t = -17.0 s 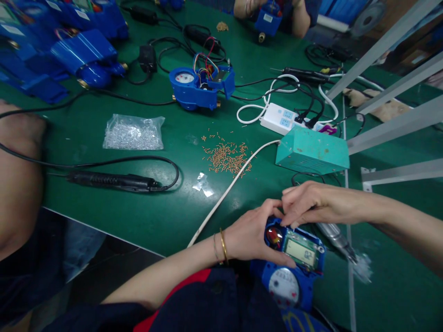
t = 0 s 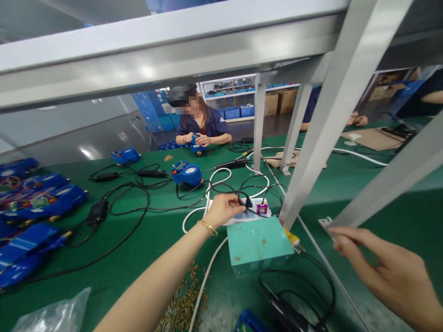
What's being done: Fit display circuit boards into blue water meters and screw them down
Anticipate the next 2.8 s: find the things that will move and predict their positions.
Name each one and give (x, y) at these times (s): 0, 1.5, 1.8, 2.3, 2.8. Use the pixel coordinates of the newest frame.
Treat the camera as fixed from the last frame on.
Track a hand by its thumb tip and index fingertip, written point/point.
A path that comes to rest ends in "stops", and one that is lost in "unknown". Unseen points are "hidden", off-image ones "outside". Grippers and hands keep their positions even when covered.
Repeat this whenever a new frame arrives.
black power plug: (247, 203) (237, 204) (247, 204) (246, 202) (250, 202)

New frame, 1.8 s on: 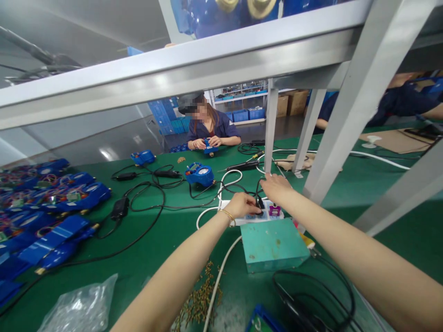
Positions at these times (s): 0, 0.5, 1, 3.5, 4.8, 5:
blue water meter: (262, 322) (262, 322) (262, 322) outside outside outside
green display circuit board: (260, 326) (260, 326) (260, 326) outside outside outside
black power plug: (260, 204) (259, 202) (262, 202) (265, 214) stops
left hand: (263, 211)/(254, 212) (262, 208)/(257, 211) (265, 208)/(260, 212) outside outside outside
right hand: (262, 191)/(264, 185) (284, 187)/(271, 176) (386, 250)/(366, 237) unknown

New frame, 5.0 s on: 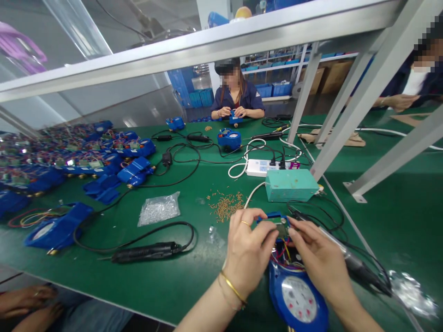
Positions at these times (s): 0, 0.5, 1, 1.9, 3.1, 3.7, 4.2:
green display circuit board: (280, 231) hidden hidden (279, 233) (292, 233) (292, 237) (295, 241)
left hand: (271, 230)/(274, 229) (289, 227)/(284, 230) (286, 226)/(287, 230) (210, 239)/(214, 238) (293, 256)/(275, 250) (278, 243)/(278, 255) (283, 248)/(282, 259)
right hand: (290, 232)/(284, 220) (290, 231)/(283, 221) (291, 233)/(284, 222) (296, 239)/(293, 227) (298, 240)/(302, 232) (301, 251)/(303, 238) (303, 250)/(307, 241)

